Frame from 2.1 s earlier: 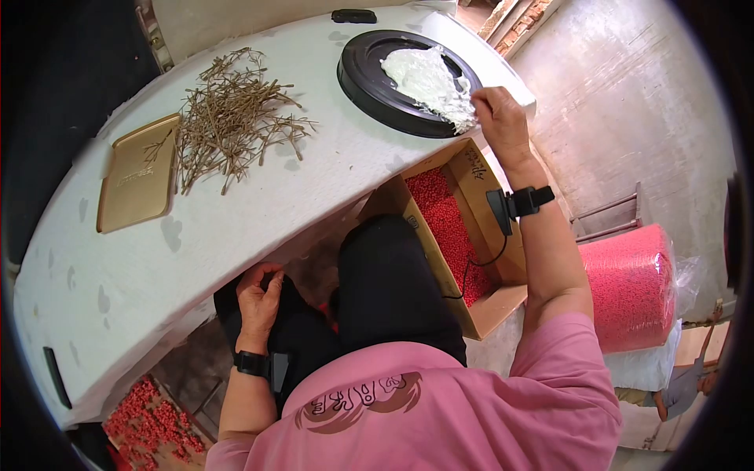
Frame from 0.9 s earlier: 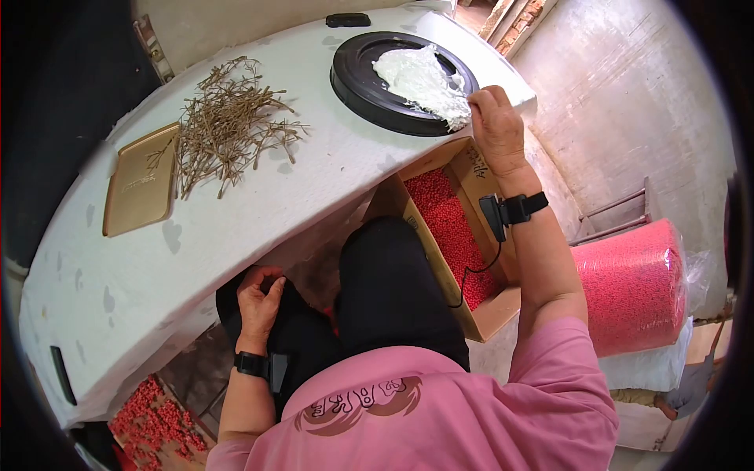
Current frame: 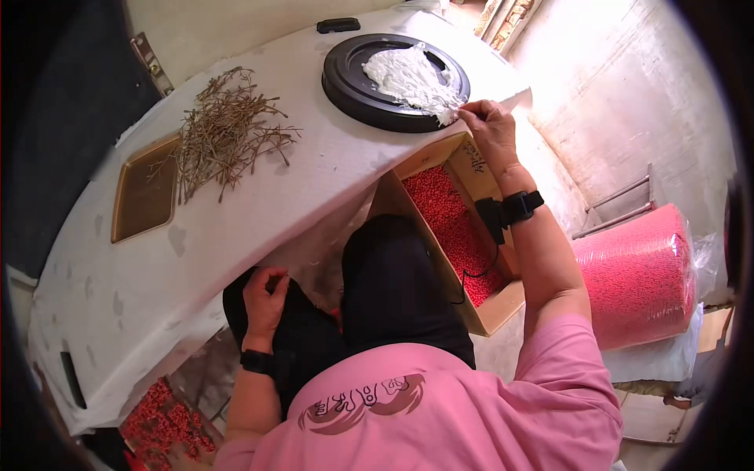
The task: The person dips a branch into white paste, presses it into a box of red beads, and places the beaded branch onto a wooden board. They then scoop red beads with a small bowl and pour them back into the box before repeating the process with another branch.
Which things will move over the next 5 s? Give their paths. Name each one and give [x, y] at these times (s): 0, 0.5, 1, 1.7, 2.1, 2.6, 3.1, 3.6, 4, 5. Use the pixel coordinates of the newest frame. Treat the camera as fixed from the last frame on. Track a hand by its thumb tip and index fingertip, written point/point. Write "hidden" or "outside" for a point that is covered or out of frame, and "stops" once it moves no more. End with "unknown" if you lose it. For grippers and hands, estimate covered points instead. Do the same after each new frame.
small forked branch, coated with paste and red beads: [443, 110] [454, 98] [458, 109] [484, 147] [459, 203] [455, 205] [454, 204] [455, 200] [449, 199] [453, 205]
small white bowl: hidden hidden hidden hidden hidden hidden hidden [449, 257] [479, 216] [439, 264]
left hand: [286, 278]/[282, 272] [322, 266]/[321, 258] [469, 139]/[475, 141] [488, 167]/[488, 166] [454, 219]/[450, 221] [446, 225]/[443, 224] [445, 224]/[443, 222] [448, 220]/[444, 217] [444, 218]/[442, 217] [441, 213]/[439, 212]
right hand: [461, 112]/[462, 110] [469, 95]/[470, 93] [472, 115]/[477, 113] [508, 178]/[506, 172] [457, 236]/[456, 236] [442, 257]/[438, 257] [450, 269]/[447, 269] [451, 260]/[444, 255] [490, 217]/[486, 203] [445, 263]/[442, 256]

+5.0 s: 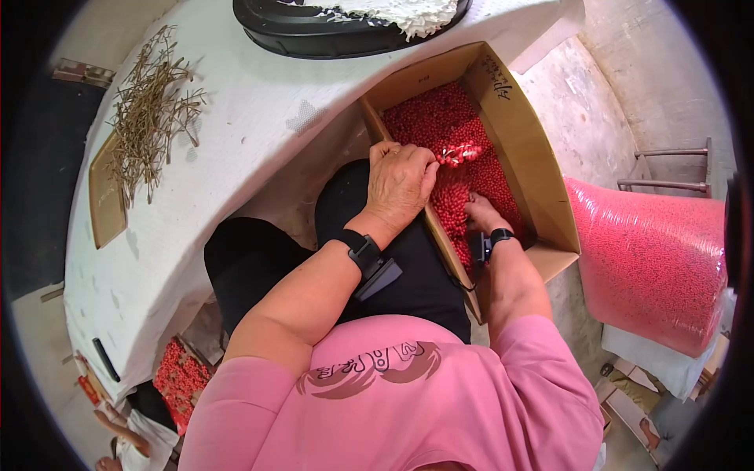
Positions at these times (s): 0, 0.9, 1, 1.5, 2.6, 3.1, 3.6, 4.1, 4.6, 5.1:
small forked branch, coated with paste and red beads: [454, 154] [449, 159] [447, 154] [445, 148] [447, 153] [444, 149] [445, 143] [443, 149] [439, 160] [441, 158]
small white bowl: [452, 205] [479, 172] [463, 199] [491, 180] [494, 182] [491, 161] [469, 185] [488, 148] [460, 195] [496, 142]
left hand: [436, 165]/[431, 164] [429, 163]/[427, 162] [430, 163]/[428, 161] [427, 163]/[425, 161] [429, 162]/[426, 161] [428, 164]/[422, 164] [429, 162]/[425, 164] [426, 163]/[424, 163] [426, 161]/[427, 160] [416, 169]/[420, 169]
right hand: [459, 206]/[457, 195] [468, 176]/[488, 160] [454, 205]/[468, 191] [508, 192]/[500, 171] [512, 192]/[508, 171] [485, 165]/[509, 146] [487, 189]/[484, 179] [484, 158]/[503, 133] [470, 198]/[469, 190] [508, 154]/[520, 122]

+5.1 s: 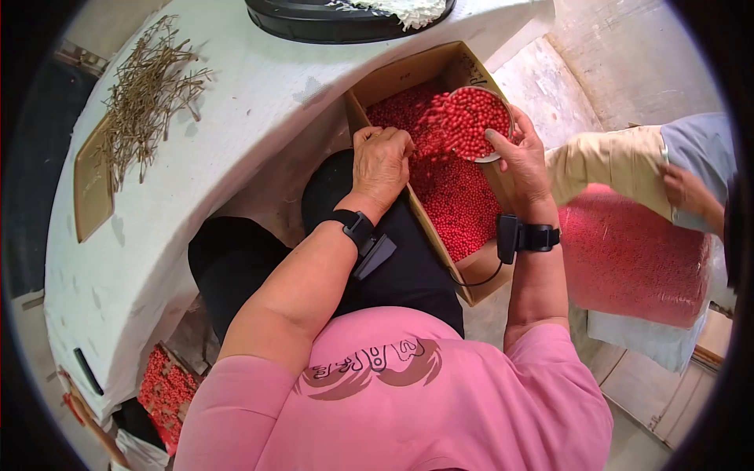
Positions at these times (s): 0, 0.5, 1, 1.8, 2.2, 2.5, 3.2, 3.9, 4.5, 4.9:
small forked branch, coated with paste and red beads: [426, 141] [428, 146] [434, 149] [145, 279] [169, 429] [180, 430] [186, 409] [186, 407] [186, 407] hidden
small white bowl: [477, 124] [474, 127] [457, 177] hidden hidden hidden hidden hidden hidden hidden
left hand: [403, 152]/[408, 151] [415, 147]/[412, 148] [423, 144]/[412, 148] [148, 324]/[147, 318] [185, 438]/[186, 435] [192, 437]/[196, 436] [192, 416]/[197, 418] [209, 415]/[213, 414] stops
right hand: [489, 132]/[498, 106] [478, 140]/[498, 113] [460, 179]/[477, 165] [423, 168]/[417, 170] [353, 199]/[353, 201] [355, 196]/[355, 198] [351, 193]/[352, 195] [349, 194]/[351, 196] [348, 197]/[350, 197] [335, 214]/[336, 213]

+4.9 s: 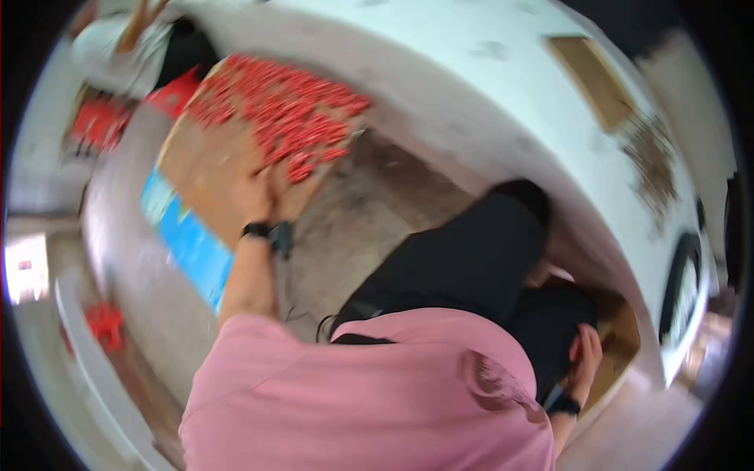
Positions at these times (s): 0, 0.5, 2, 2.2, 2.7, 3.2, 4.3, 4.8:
small forked brown branch: hidden hidden [650, 271] [655, 280] [688, 336] [690, 330] [686, 344] [677, 334]
left hand: [268, 168]/[262, 169] [563, 184]/[560, 177] [653, 248]/[652, 246] stops
right hand: [584, 330]/[580, 326] [585, 332]/[580, 330] [649, 295]/[650, 295] [650, 307]/[652, 300] [680, 354]/[683, 350] [683, 350]/[684, 347] [690, 358]/[689, 355] [680, 346]/[677, 346]

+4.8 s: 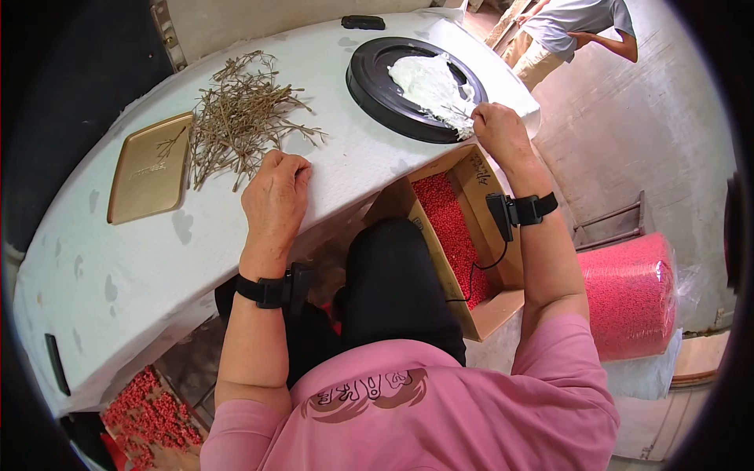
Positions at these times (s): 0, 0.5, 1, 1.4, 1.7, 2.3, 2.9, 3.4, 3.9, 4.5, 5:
small forked brown branch: [461, 115] [475, 109] [465, 121] [459, 110] [466, 117] [436, 88] [456, 87] [433, 85] [464, 109] [435, 88] [472, 116]
right hand: [479, 114]/[478, 117] [500, 107]/[493, 106] [490, 126]/[486, 123] [478, 112]/[474, 112] [489, 117]/[485, 117] [457, 90]/[453, 91] [473, 87]/[471, 86] [456, 89]/[453, 90] [490, 113]/[485, 111] [457, 94]/[451, 94] [494, 110]/[489, 109]

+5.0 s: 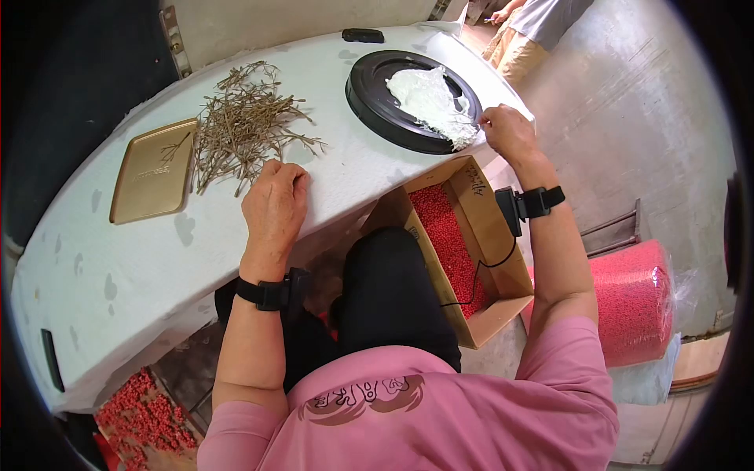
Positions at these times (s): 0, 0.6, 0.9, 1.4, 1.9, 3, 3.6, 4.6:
small forked brown branch: [467, 127] [458, 129] [479, 131] [460, 126] [462, 123] [466, 129] [487, 110] [468, 193]
left hand: [303, 178]/[299, 176] [305, 178]/[300, 177] [305, 177]/[302, 177] [307, 177]/[304, 176] [307, 178]/[303, 176] [306, 180]/[304, 176] [312, 175]/[310, 171] [472, 211]/[468, 213]
right hand: [487, 121]/[482, 121] [480, 140]/[471, 136] [506, 142]/[500, 137] [482, 129]/[476, 127] [483, 122]/[477, 123] [481, 138]/[479, 135] [512, 123]/[513, 119] [490, 217]/[481, 217]

